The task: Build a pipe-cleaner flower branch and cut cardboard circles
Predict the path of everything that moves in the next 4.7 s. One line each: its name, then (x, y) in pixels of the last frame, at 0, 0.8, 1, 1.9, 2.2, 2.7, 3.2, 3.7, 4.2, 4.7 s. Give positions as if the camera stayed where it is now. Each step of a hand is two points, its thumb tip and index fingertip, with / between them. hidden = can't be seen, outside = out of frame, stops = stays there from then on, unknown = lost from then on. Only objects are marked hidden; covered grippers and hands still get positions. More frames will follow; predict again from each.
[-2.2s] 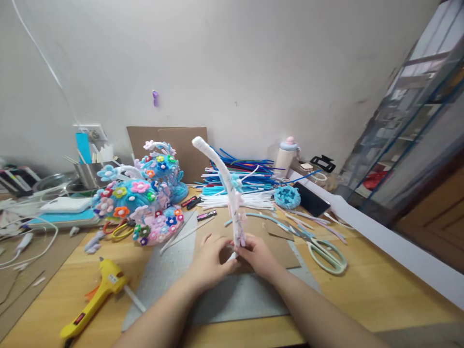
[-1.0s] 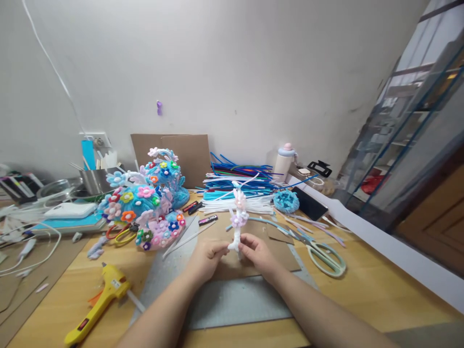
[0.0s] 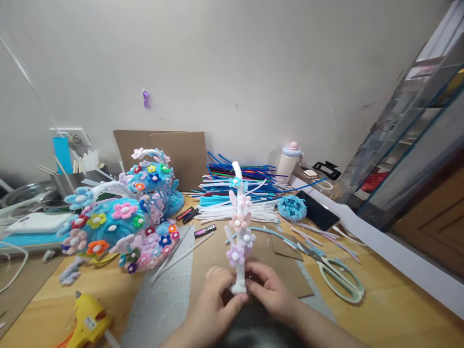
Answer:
white pipe-cleaner flower branch: (239, 224) (233, 225) (225, 214) (234, 225) (237, 228) (241, 225) (247, 216) (271, 213) (268, 214) (244, 219)
left hand: (247, 295)/(242, 290) (244, 288)/(247, 287) (240, 281)/(242, 277) (250, 297)/(253, 288) (246, 295)/(252, 288) (242, 294)/(247, 286) (228, 283)/(230, 253) (242, 285)/(239, 281) (244, 291)/(220, 243) (240, 297)/(228, 249)
right hand: (241, 281)/(234, 278) (244, 281)/(234, 277) (248, 277)/(241, 267) (239, 296)/(228, 285) (237, 291)/(229, 286) (237, 285)/(231, 279) (244, 264)/(241, 260) (253, 260)/(247, 247) (253, 260)/(248, 245) (249, 266)/(243, 253)

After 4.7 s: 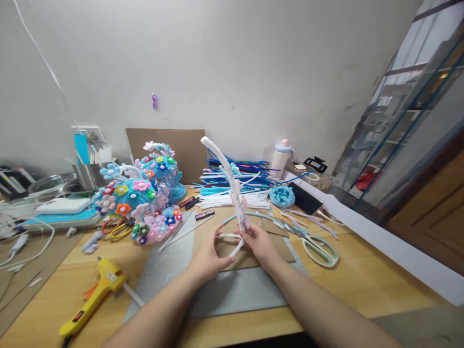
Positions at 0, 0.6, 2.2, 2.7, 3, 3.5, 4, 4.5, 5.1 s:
blue pipe-cleaner jellyfish dome: (282, 196) (282, 196) (282, 196) (282, 196) (282, 196) (282, 196) (278, 195) (298, 179) (306, 189)
left hand: (232, 259)/(223, 224) (236, 260)/(227, 231) (231, 265)/(224, 241) (228, 260)/(224, 237) stops
right hand: (239, 231)/(236, 227) (239, 231)/(234, 229) (258, 254)/(247, 243) unknown

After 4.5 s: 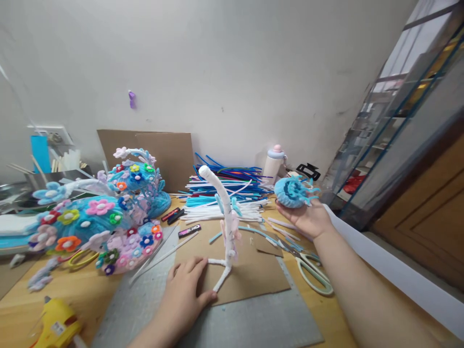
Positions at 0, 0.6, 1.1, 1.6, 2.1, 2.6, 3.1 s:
white pipe-cleaner flower branch: (229, 220) (231, 218) (232, 216) (230, 187) (231, 244) (230, 246) (219, 258)
blue pipe-cleaner jellyfish dome: (292, 192) (303, 210) (310, 227) (188, 259) (174, 250) (170, 253) (167, 241)
right hand: (302, 193)/(286, 191) (322, 207)/(297, 195) (358, 277)/(354, 164) (176, 292)/(209, 229) (176, 277)/(213, 214) (173, 282)/(213, 178) (159, 264)/(201, 177)

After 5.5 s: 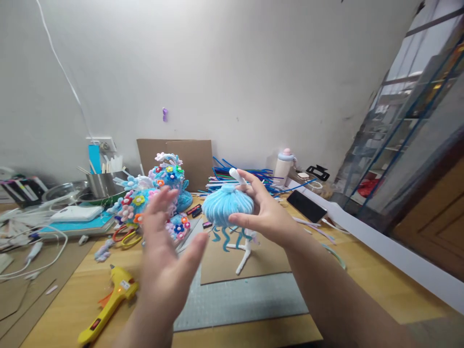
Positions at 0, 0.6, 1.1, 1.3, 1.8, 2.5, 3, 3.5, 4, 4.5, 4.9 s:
white pipe-cleaner flower branch: (249, 234) (255, 227) (254, 213) (257, 214) (255, 216) (262, 215) (262, 218) (265, 217) (262, 215) (263, 212) (263, 209)
blue pipe-cleaner jellyfish dome: (228, 208) (235, 199) (228, 207) (227, 207) (226, 210) (217, 233) (223, 224) (221, 221) stops
left hand: (202, 226)/(179, 192) (238, 207)/(220, 184) (230, 212)/(214, 189) (229, 212)/(212, 188) (230, 216)/(212, 190) (223, 237)/(209, 223) (215, 212)/(228, 226) unknown
right hand: (230, 218)/(237, 171) (240, 200)/(241, 167) (248, 183)/(244, 173) (243, 180)/(238, 164) (245, 181)/(232, 168) (258, 176)/(255, 172) (267, 179)/(265, 175) (268, 182)/(266, 178) (272, 186)/(269, 183) (273, 187)/(271, 185) (283, 194)/(282, 191)

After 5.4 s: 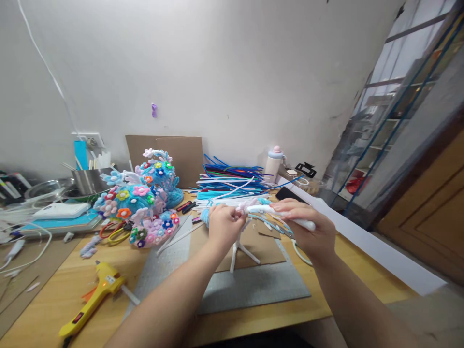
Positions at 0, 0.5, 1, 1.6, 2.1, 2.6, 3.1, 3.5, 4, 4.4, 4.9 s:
right hand: (282, 219)/(285, 218) (286, 239)/(288, 238) (308, 185)/(293, 216) (272, 207)/(259, 214) (273, 201)/(264, 207) (268, 203)/(256, 206) (270, 206)/(254, 210) (273, 212)/(266, 225) (274, 202)/(266, 212) (266, 205)/(269, 215) (286, 198)/(288, 213)

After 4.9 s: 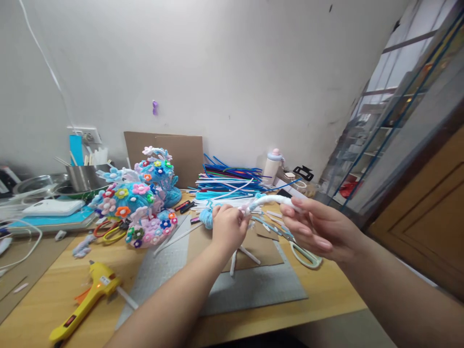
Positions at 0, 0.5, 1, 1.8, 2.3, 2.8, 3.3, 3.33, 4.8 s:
white pipe-cleaner flower branch: (248, 206) (250, 205) (249, 207) (253, 213) (256, 214) (258, 214) (256, 206) (256, 206) (254, 218)
left hand: (249, 215)/(245, 222) (249, 216)/(244, 223) (249, 220)/(244, 222) (255, 220)/(257, 220) (249, 216)/(252, 209) (254, 250)/(250, 244) (251, 247)/(254, 267) (247, 246)/(250, 266) (229, 255)/(230, 267)
right hand: (291, 200)/(293, 216) (289, 208)/(293, 221) (264, 226)/(269, 236) (261, 201)/(264, 177) (247, 187)/(231, 182) (262, 179)/(253, 175) (288, 172)/(297, 164) (289, 173)/(298, 165) (318, 227)/(301, 243)

